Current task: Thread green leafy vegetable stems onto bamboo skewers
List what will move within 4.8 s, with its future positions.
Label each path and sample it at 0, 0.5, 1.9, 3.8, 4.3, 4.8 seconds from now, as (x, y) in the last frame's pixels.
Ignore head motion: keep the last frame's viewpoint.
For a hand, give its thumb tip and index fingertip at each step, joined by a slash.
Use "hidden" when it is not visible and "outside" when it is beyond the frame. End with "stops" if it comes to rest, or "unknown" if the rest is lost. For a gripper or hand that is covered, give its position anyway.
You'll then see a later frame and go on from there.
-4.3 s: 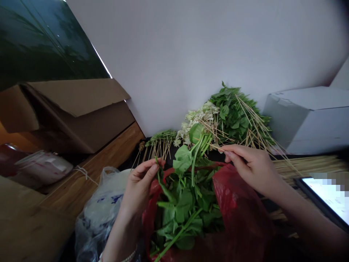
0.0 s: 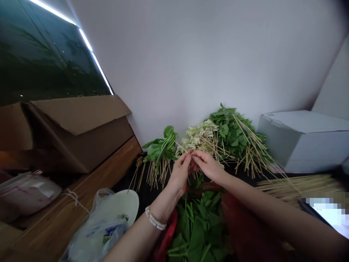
bamboo skewer loaded with leafy greens: (168, 144) (154, 147) (142, 140) (152, 156) stops
left hand: (194, 153)/(194, 151) (169, 154)/(168, 155) (152, 153)/(150, 151) unknown
right hand: (190, 155)/(187, 160) (232, 164)/(229, 165) (236, 179)/(233, 180) (259, 185)/(257, 186) (251, 187)/(251, 180) (254, 182)/(247, 182)

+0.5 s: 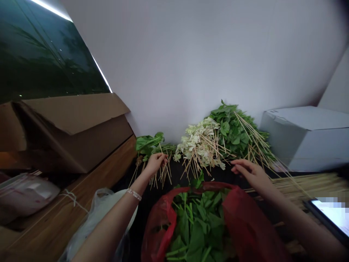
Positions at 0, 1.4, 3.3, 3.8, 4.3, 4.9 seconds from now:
bamboo skewer loaded with leafy greens: (153, 146) (141, 139) (151, 156) stops
bamboo skewer: hidden hidden hidden (245, 180) (242, 180) (204, 179)
leafless green stem: hidden hidden hidden hidden (180, 254) (190, 240)
left hand: (168, 154)/(168, 154) (152, 152)/(149, 150) unknown
right hand: (233, 164)/(230, 164) (237, 178)/(234, 179) (261, 185)/(259, 186) (253, 186)/(253, 180) (256, 182)/(248, 182) (241, 197)/(222, 190)

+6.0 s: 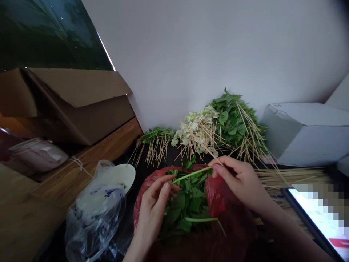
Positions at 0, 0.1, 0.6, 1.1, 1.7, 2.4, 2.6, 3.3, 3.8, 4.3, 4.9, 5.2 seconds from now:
bamboo skewer: (216, 159) (216, 159) (179, 173) (185, 169) (183, 180) (183, 181) (185, 182) (186, 188) (192, 172) (205, 155) (201, 161) (193, 172)
leafless green stem: (191, 175) (190, 174) (171, 190) (164, 192) (159, 194) (158, 195) (159, 195) (175, 191) (191, 182) (203, 175) (198, 179) (192, 189)
left hand: (171, 182)/(174, 177) (174, 186)/(175, 176) (161, 176)/(161, 174) (163, 181)/(166, 177) (158, 179)/(159, 175) (159, 180)/(160, 177) (160, 182)/(161, 178) (177, 188)/(177, 195) (187, 194)/(187, 184) (169, 192)/(172, 193) (163, 201)/(169, 197) (168, 193)/(163, 190)
right hand: (215, 165)/(210, 170) (215, 165)/(209, 168) (202, 185)/(194, 186) (215, 178)/(200, 174) (214, 185)/(195, 181) (214, 186)/(195, 182) (215, 187)/(197, 185) (205, 191)/(193, 196) (213, 179)/(200, 179) (226, 166)/(215, 165) (221, 169)/(209, 167) (213, 178)/(202, 180)

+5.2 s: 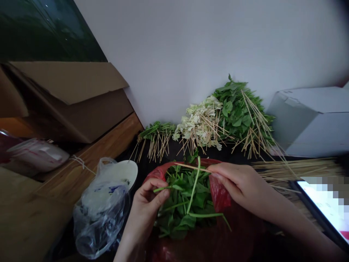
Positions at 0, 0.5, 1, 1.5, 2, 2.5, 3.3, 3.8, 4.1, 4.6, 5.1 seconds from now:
bamboo skewer: (195, 168) (190, 180) (189, 182) (189, 184) (190, 185) (188, 185) (216, 148) (211, 155) (194, 171) (188, 179) (188, 180)
leafless green stem: (195, 186) (192, 192) (191, 194) (191, 196) (191, 196) (188, 198) (218, 173) (210, 177) (196, 187) (190, 194) (190, 194)
green stem with broad leaves: (173, 189) (167, 203) (168, 198) (170, 200) (171, 201) (176, 202) (204, 171) (196, 178) (183, 190) (178, 196) (178, 196)
left hand: (170, 191)/(164, 188) (167, 183)/(166, 174) (168, 184)/(168, 181) (171, 184)/(171, 185) (175, 186)/(173, 187) (181, 188)/(179, 188) (170, 181)/(173, 181) (161, 177)/(159, 176) (163, 174)/(165, 170) (168, 179)/(168, 175) (169, 179)/(169, 177)
right hand: (217, 174)/(205, 176) (215, 182)/(205, 188) (213, 184)/(203, 189) (213, 185)/(205, 194) (211, 187)/(201, 194) (207, 187)/(198, 193) (235, 155)/(226, 157) (230, 161)/(221, 164) (216, 174)/(206, 177) (208, 181)/(200, 187) (208, 184)/(204, 194)

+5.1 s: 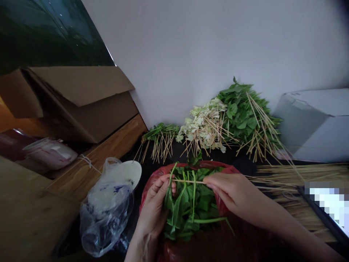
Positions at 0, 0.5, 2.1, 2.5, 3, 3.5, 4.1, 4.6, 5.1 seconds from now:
bamboo skewer: (192, 181) (193, 178) (209, 162) (209, 162) (207, 163) (198, 174) (194, 180) stops
leafless green stem: (194, 196) (196, 192) (207, 175) (208, 174) (206, 176) (200, 188) (197, 194) stops
green stem with broad leaves: (182, 197) (182, 194) (195, 177) (195, 176) (193, 180) (188, 192) (186, 198) stops
green stem with pointed leaf: hidden hidden hidden hidden (166, 184) (173, 184) stops
left hand: (173, 180)/(173, 178) (166, 177)/(162, 167) (136, 188)/(155, 187) (175, 181)/(181, 178) (159, 176)/(151, 166) (166, 176)/(164, 176) (174, 182)/(171, 175) (173, 184)/(173, 172) (173, 180)/(170, 176)
right hand: (212, 186)/(208, 196) (217, 180)/(207, 188) (230, 167)/(218, 169) (231, 167)/(219, 169) (229, 169)/(216, 170) (221, 178)/(211, 182) (214, 182)/(213, 194) stops

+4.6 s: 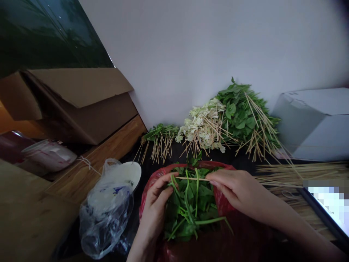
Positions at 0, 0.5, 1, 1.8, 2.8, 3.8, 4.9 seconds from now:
bamboo skewer: (194, 179) (194, 179) (192, 182) (192, 185) (208, 165) (196, 179) (194, 181)
leafless green stem: (197, 193) (197, 193) (195, 197) (196, 199) (208, 180) (199, 194) (196, 195)
green stem with broad leaves: (187, 198) (186, 198) (183, 200) (183, 202) (195, 190) (186, 203) (182, 201)
green stem with pointed leaf: (175, 186) (173, 187) (172, 185) (180, 191) (196, 174) (183, 187) (180, 188)
left hand: (172, 185)/(173, 173) (172, 181)/(170, 177) (174, 182)/(170, 181) (158, 179)/(160, 167) (145, 208)/(158, 207) (167, 180)/(169, 175) (171, 182)/(172, 178)
right hand: (215, 180)/(213, 193) (216, 180)/(213, 193) (215, 187)/(204, 191) (213, 184)/(203, 191) (228, 168)/(217, 170) (220, 180)/(207, 185) (216, 183)/(208, 194)

